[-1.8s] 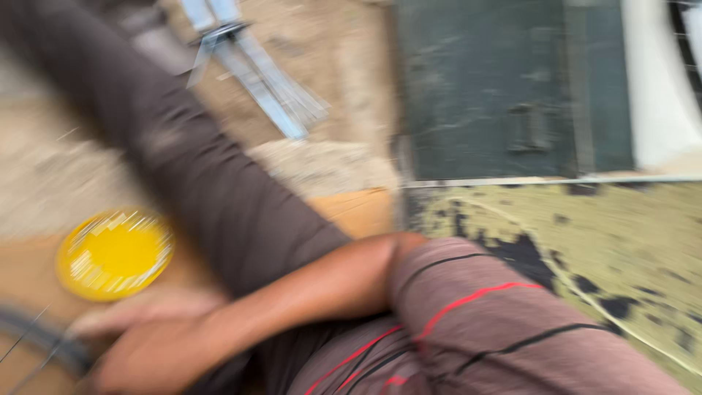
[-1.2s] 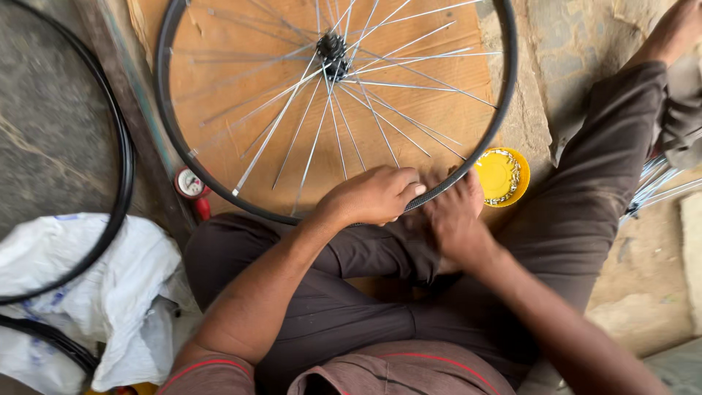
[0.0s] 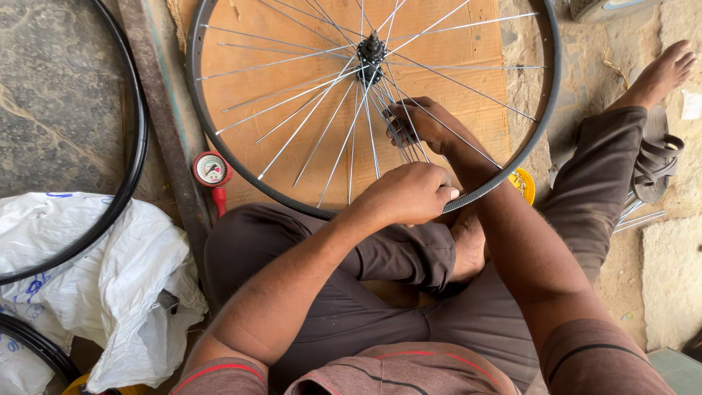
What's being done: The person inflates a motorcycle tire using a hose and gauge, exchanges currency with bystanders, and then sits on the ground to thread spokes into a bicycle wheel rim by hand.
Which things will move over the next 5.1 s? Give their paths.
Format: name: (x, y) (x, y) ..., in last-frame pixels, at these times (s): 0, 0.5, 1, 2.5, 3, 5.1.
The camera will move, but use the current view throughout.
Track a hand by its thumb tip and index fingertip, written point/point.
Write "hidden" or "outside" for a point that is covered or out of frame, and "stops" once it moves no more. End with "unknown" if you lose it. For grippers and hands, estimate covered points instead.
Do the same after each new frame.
black bicycle wheel with hub and silver spokes: (371, 61) (369, 61) (372, 63) (372, 64) (381, 73) hidden
left hand: (455, 191)/(444, 195) (452, 194)/(446, 199) (457, 193)/(446, 198) (449, 198)/(431, 210) (462, 198)/(439, 202) unknown
right hand: (391, 108)/(389, 118) (421, 108)/(429, 109) (425, 156)/(424, 152) (428, 161)/(430, 150) (433, 183)/(438, 178) (692, 172)/(691, 168)

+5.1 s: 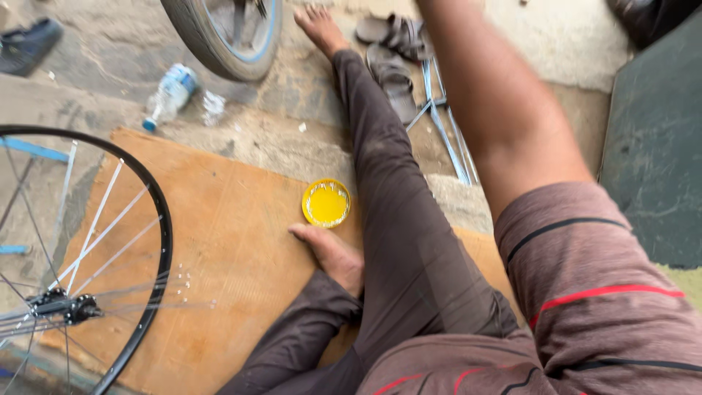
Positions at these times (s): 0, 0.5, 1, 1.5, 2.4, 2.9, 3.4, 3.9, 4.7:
black bicycle wheel with hub and silver spokes: hidden hidden (10, 308) outside (109, 276) (159, 261) (165, 260) (169, 258) (156, 266)
right hand: (372, 59)/(371, 56) (356, 62)/(360, 59) (364, 151)/(369, 142) (103, 331)/(80, 286) (221, 303)/(238, 298) (240, 304)/(262, 298) (210, 255)/(218, 249) (198, 252)/(202, 250) (195, 264)/(182, 254)

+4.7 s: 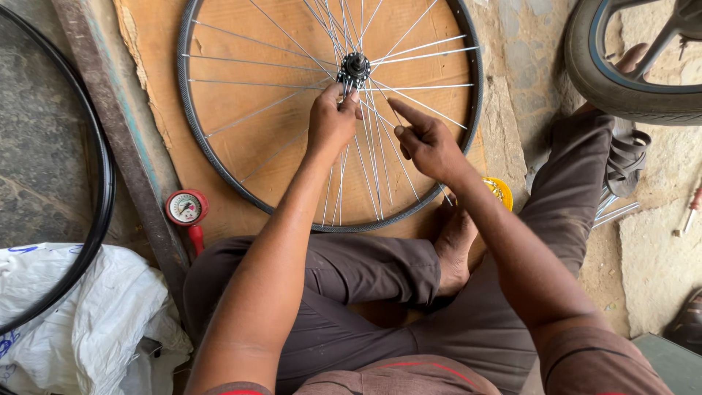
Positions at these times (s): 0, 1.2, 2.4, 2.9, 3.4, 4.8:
left hand: (356, 93)/(355, 98) (356, 93)/(357, 95) (354, 104)/(353, 109) (359, 93)/(355, 106) (363, 99)/(359, 105) (324, 91)/(323, 88)
right hand: (395, 131)/(389, 102) (396, 136)/(389, 130) (410, 136)/(411, 126) (365, 124)/(371, 123) (413, 81)/(415, 64) (372, 157)/(379, 158)

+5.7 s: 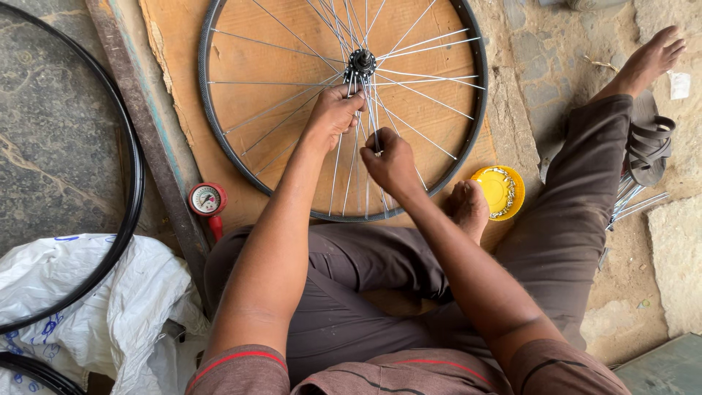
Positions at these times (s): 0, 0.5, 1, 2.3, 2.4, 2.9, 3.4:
black bicycle wheel with hub and silver spokes: (358, 68) (357, 68) (357, 73) (383, 84) (382, 86) (382, 83) (383, 79)
left hand: (366, 93)/(369, 95) (379, 114)/(380, 116) (374, 122)/(369, 127) (407, 121)/(406, 125) (403, 124)/(404, 127) (400, 128)/(406, 126) (404, 132)/(405, 128)
right hand: (366, 149)/(373, 148) (400, 132)/(408, 125) (382, 128)/(389, 127) (424, 157)/(420, 149) (413, 152)/(407, 151) (407, 142)/(407, 148) (396, 169)/(416, 125)

